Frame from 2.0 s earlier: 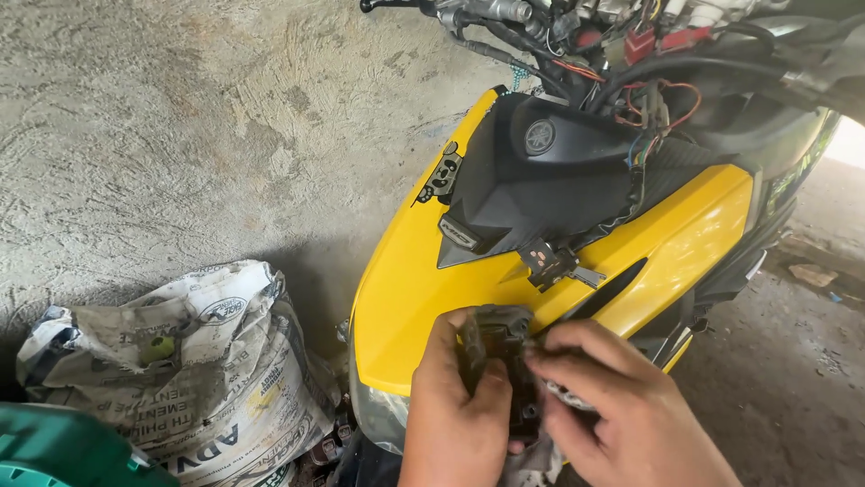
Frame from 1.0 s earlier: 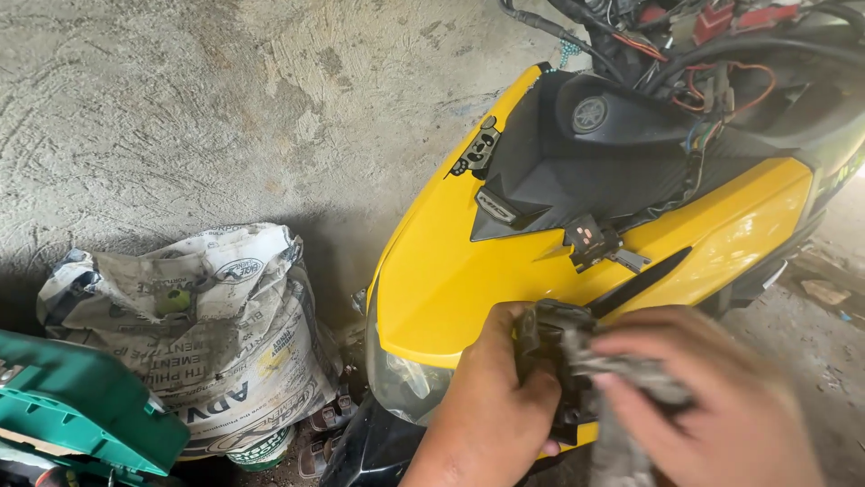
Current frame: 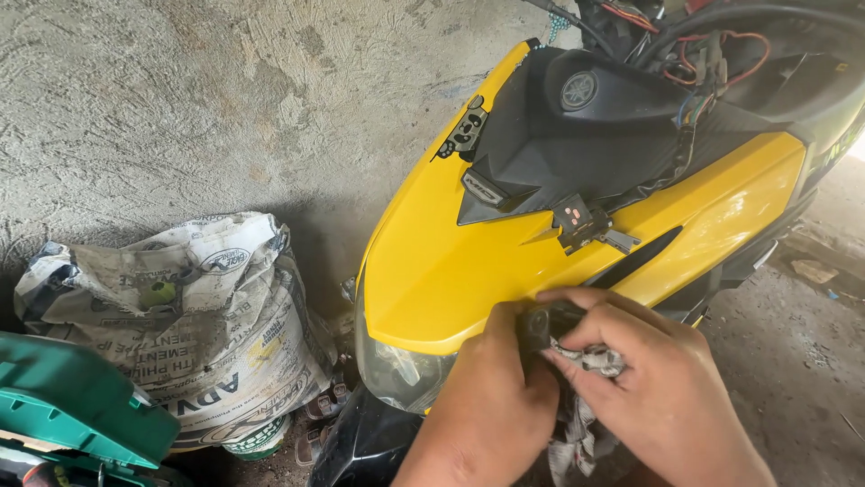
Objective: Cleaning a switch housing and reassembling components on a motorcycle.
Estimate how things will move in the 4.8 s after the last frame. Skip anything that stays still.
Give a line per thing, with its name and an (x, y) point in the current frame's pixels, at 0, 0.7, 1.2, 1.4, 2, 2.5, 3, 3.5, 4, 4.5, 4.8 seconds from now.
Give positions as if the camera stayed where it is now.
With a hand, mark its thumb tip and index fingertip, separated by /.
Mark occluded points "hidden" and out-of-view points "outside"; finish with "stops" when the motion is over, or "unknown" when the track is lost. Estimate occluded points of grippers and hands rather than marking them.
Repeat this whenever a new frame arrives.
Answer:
black plastic switch housing: (543, 333) (540, 344) (540, 343) (532, 331) (533, 331) (531, 342) (531, 343) (552, 356) (554, 334) (558, 340) (560, 339)
dirty grey rag: (581, 399) (619, 369) (601, 383) (572, 388) (579, 393) (620, 384) (628, 382) (599, 388) (589, 369) (592, 354) (594, 355)
left hand: (532, 363)/(528, 315) (525, 354)/(530, 320) (526, 362)/(523, 311) (526, 366)/(531, 309) (532, 367)/(538, 308) (525, 345)/(539, 318) (515, 343)/(534, 313) (536, 365)/(544, 301) (540, 370)/(535, 317) (540, 370)/(543, 325) (540, 374)/(546, 331)
right hand: (567, 353)/(575, 331) (632, 324)/(666, 312) (582, 362)/(595, 317) (569, 361)/(545, 323) (576, 363)/(563, 328) (634, 341)/(631, 310) (635, 342)/(635, 312) (602, 371)/(578, 322) (592, 364)/(585, 333) (574, 346)/(572, 307) (573, 350)/(562, 306)

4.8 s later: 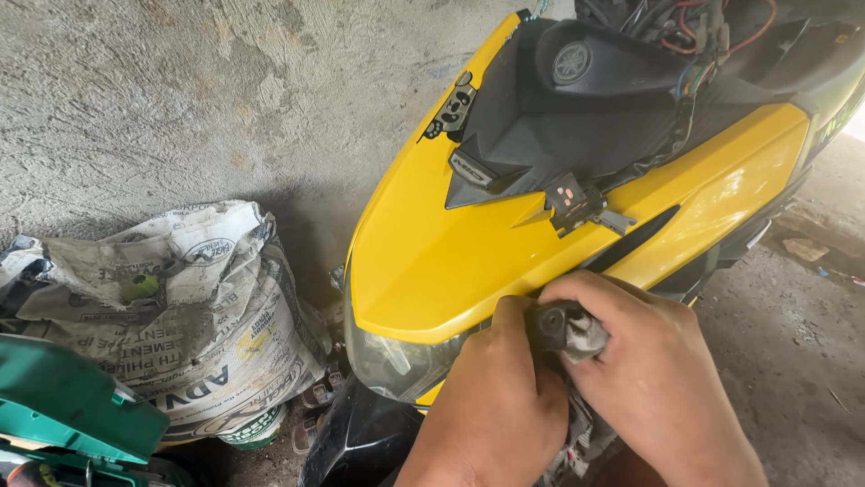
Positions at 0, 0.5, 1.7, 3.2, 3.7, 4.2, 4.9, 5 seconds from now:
black plastic switch housing: (550, 329) (524, 336) (534, 321) (544, 334) (536, 336) (529, 335) (492, 313) (495, 319)
dirty grey rag: (584, 345) (613, 379) (557, 356) (577, 383) (581, 387) (591, 366) (523, 419) (535, 411)
left hand: (529, 365)/(535, 321) (507, 352)/(510, 296) (516, 354)/(516, 299) (527, 367)/(523, 323) (512, 367)/(506, 307) (505, 355)/(508, 297) (478, 319)/(474, 275) (481, 322)/(484, 278)
right hand: (563, 340)/(551, 295) (597, 319)/(616, 266) (579, 362)/(546, 329) (574, 337)/(560, 288) (582, 331)/(564, 285) (608, 312)/(645, 298) (555, 365)/(529, 324) (557, 366)/(533, 332)

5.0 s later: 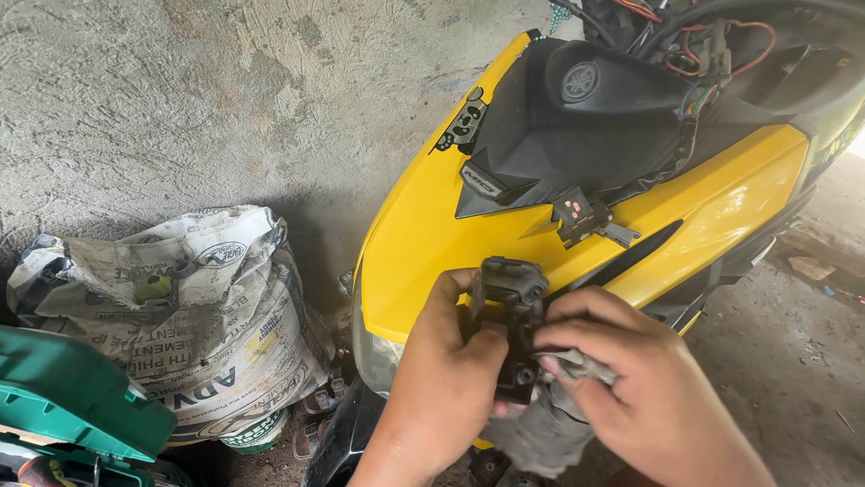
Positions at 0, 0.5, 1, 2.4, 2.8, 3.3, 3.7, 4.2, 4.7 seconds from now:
black plastic switch housing: (510, 325) (519, 337) (532, 344) (241, 362) (198, 375) (253, 388) (397, 366) (536, 321) (565, 308)
dirty grey rag: (551, 413) (608, 405) (619, 422) outside outside outside stops
left hand: (497, 327)/(499, 285) (507, 335)/(519, 305) (504, 349)/(524, 294) (213, 399)/(231, 320) (163, 413)/(190, 332) (198, 377)/(244, 322) (366, 328)/(394, 308) (499, 270)/(528, 269) (540, 266)/(542, 244)
right hand: (568, 373)/(546, 339) (619, 353)/(611, 328) (627, 388)/(619, 355) (296, 410)/(293, 393) (92, 484)/(116, 463) outside/(228, 486) (540, 378)/(534, 368) (709, 249)/(720, 215) (661, 288)/(679, 228)

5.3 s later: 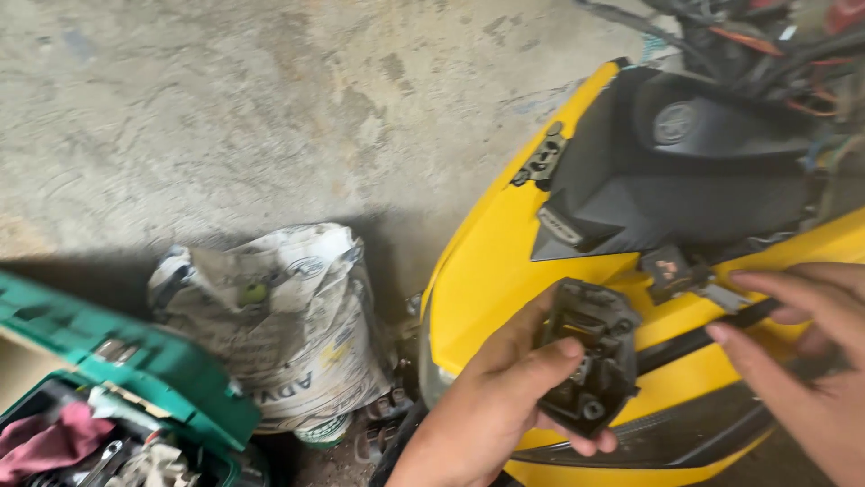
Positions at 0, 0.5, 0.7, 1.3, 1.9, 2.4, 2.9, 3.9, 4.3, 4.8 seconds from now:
black plastic switch housing: (591, 357) (585, 359) (595, 354) (576, 338) (459, 291) (334, 326) (277, 345) (326, 355) (342, 359) (325, 372)
dirty grey rag: (151, 467) (151, 467) (151, 467) (151, 467) (151, 467) outside outside outside stops
left hand: (576, 352)/(578, 295) (557, 398)/(565, 293) (577, 417)/(559, 281) (564, 393)/(547, 274) (459, 321)/(446, 278) (320, 360)/(320, 307) (272, 385)/(279, 333) (351, 396)/(351, 370) (333, 392)/(343, 372) (302, 389)/(324, 379)
right hand: (722, 331)/(746, 271) (724, 326)/(749, 274) (734, 330)/(763, 266) (732, 331)/(759, 269) (523, 428)/(510, 399) outside (137, 482)/(125, 463) outside outside outside

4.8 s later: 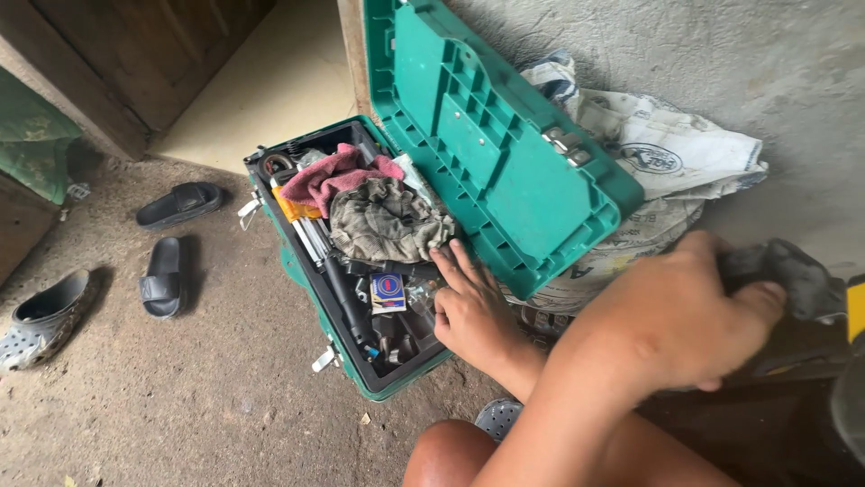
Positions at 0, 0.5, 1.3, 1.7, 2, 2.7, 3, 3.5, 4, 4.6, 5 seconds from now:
black plastic switch housing: (784, 284) (820, 328) outside outside outside outside outside outside outside outside hidden
left hand: (781, 288)/(708, 280) (848, 258)/(766, 271) outside outside outside outside outside outside outside outside unknown
right hand: (444, 312)/(453, 314) (649, 423)/(655, 408) outside outside outside outside outside outside outside outside unknown

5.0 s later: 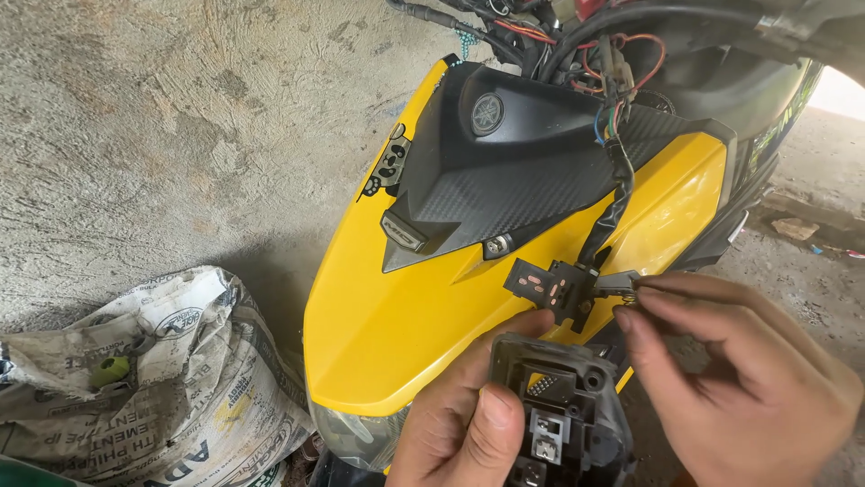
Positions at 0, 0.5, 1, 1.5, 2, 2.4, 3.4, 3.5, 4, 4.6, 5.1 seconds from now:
black plastic switch housing: (557, 413) (548, 416) (545, 419) (542, 418) (549, 418) (541, 413) (409, 361) (390, 353) (390, 347) (506, 404) (520, 407)
wired switch block with copper contacts: (557, 289) (557, 289) (549, 294) (544, 293) (547, 296) (541, 293) (548, 294) (546, 294) (534, 291) stops
left hand: (494, 394)/(526, 325) (486, 393)/(521, 321) (482, 402)/(528, 326) (473, 397)/(518, 324) (484, 401)/(534, 333) (474, 394)/(519, 325) (355, 325)/(394, 307) (342, 319)/(379, 309) (343, 314)/(376, 297) (473, 347)/(485, 333) (522, 339)/(516, 324)
right hand: (631, 309)/(653, 285) (624, 328)/(641, 301) (599, 329)/(600, 298) (595, 330)/(595, 312) (601, 323)/(609, 323) (597, 323)/(601, 319) (602, 320)/(604, 317) (601, 322)/(601, 319) (587, 317)/(588, 314) stops

